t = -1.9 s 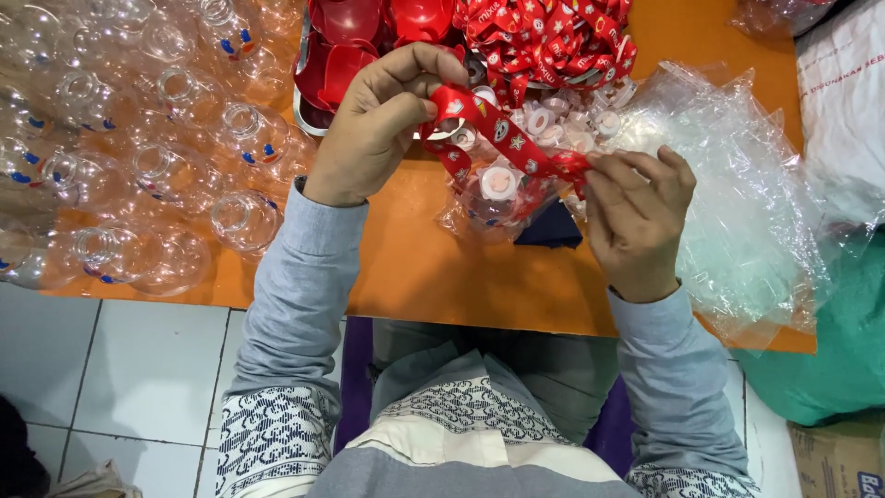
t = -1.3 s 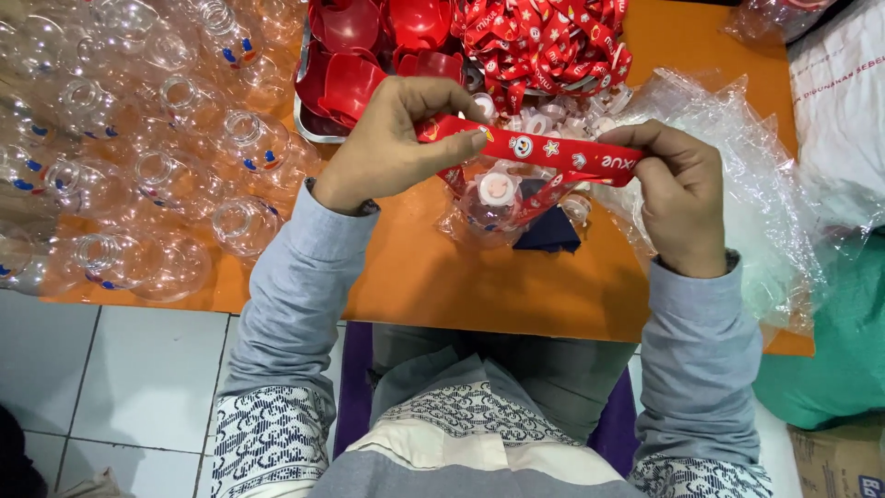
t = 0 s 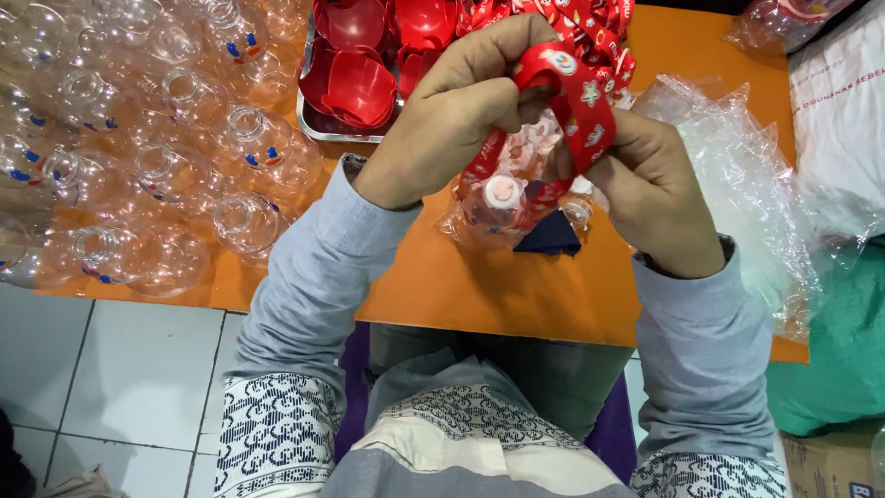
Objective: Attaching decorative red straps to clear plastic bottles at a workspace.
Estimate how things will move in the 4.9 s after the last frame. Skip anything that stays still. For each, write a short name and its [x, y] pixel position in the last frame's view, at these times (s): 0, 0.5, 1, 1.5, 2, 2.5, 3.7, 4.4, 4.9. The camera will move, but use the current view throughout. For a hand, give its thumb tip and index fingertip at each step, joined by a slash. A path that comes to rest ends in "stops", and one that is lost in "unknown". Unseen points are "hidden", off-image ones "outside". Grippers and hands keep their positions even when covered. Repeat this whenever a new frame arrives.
red printed strap: [578, 97] [544, 96] [550, 89] [567, 81] [538, 87] [504, 96] [587, 146] [525, 148] [513, 136]
left hand: [518, 110]/[528, 88] [530, 69]/[554, 47] [562, 64]/[596, 42] [581, 46]/[608, 41] [540, 41]/[545, 41] [472, 25]/[453, 33] [525, 174]/[534, 130] [501, 151]/[493, 135] [502, 143]/[491, 108]
right hand: [576, 149]/[561, 168] [561, 163]/[538, 157] [551, 174]/[527, 170] [508, 149]/[517, 157] [500, 142]/[522, 161] [505, 152]/[501, 135] [548, 131]/[542, 119] [532, 164]/[530, 144] [519, 161]/[510, 154]

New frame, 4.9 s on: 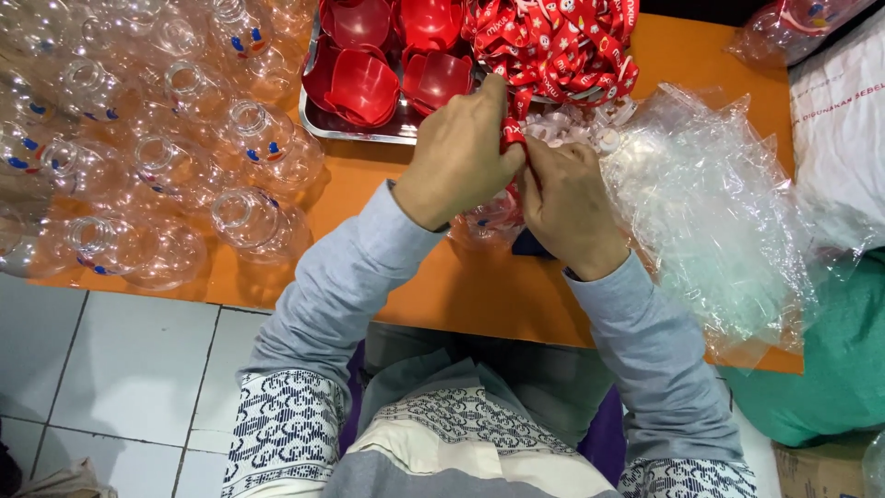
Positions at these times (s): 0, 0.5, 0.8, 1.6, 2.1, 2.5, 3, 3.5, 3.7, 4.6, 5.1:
red printed strap: [514, 138] [504, 139] [493, 140] [498, 139] [488, 139] [474, 144] [472, 154] [471, 158] [470, 161] [482, 162] [490, 164]
clear white-capped bottle in a plastic bag: [489, 219] [489, 219] [489, 219] [489, 219] [489, 219] [489, 219] [489, 219] [489, 219] [489, 219] [471, 221] [489, 211]
left hand: [503, 146]/[493, 110] [465, 143]/[469, 138] [464, 140]/[464, 128] [466, 146]/[476, 122] [467, 143]/[467, 135] [463, 137]/[461, 137] [462, 138]/[460, 136] [463, 139]/[463, 139] [464, 137]/[463, 139] [465, 142]/[467, 140] [479, 152]/[451, 113]
right hand: [520, 164]/[511, 157] [529, 151]/[527, 135] [530, 144]/[528, 145] [537, 146]/[529, 127] [510, 151]/[502, 142] [496, 155]/[476, 135] [494, 159]/[467, 135] [490, 170]/[471, 142] [478, 180]/[473, 152] [472, 193]/[469, 193] [531, 152]/[587, 89]

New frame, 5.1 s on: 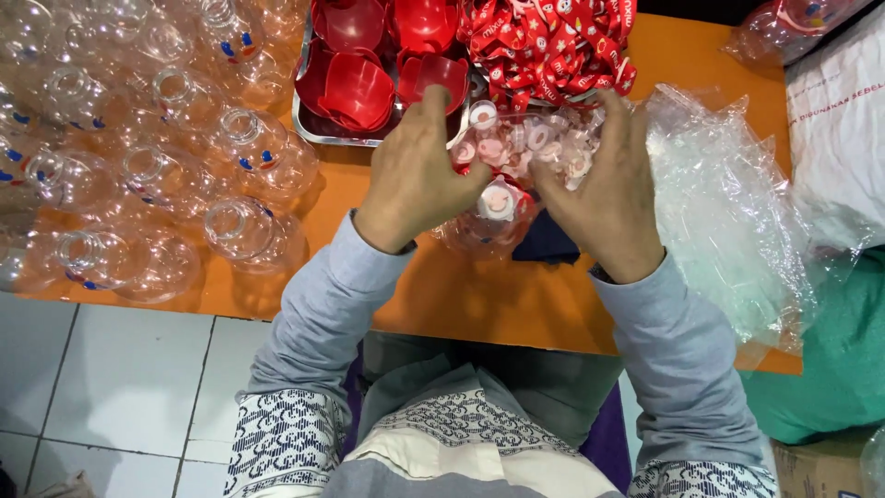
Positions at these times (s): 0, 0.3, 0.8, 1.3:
left hand: [479, 160]/[450, 121] [460, 210]/[451, 187] [449, 178]/[451, 158] [477, 215]/[482, 115]
right hand: [533, 161]/[589, 96] [515, 221]/[534, 174] [565, 193]/[549, 177] [533, 224]/[560, 141]

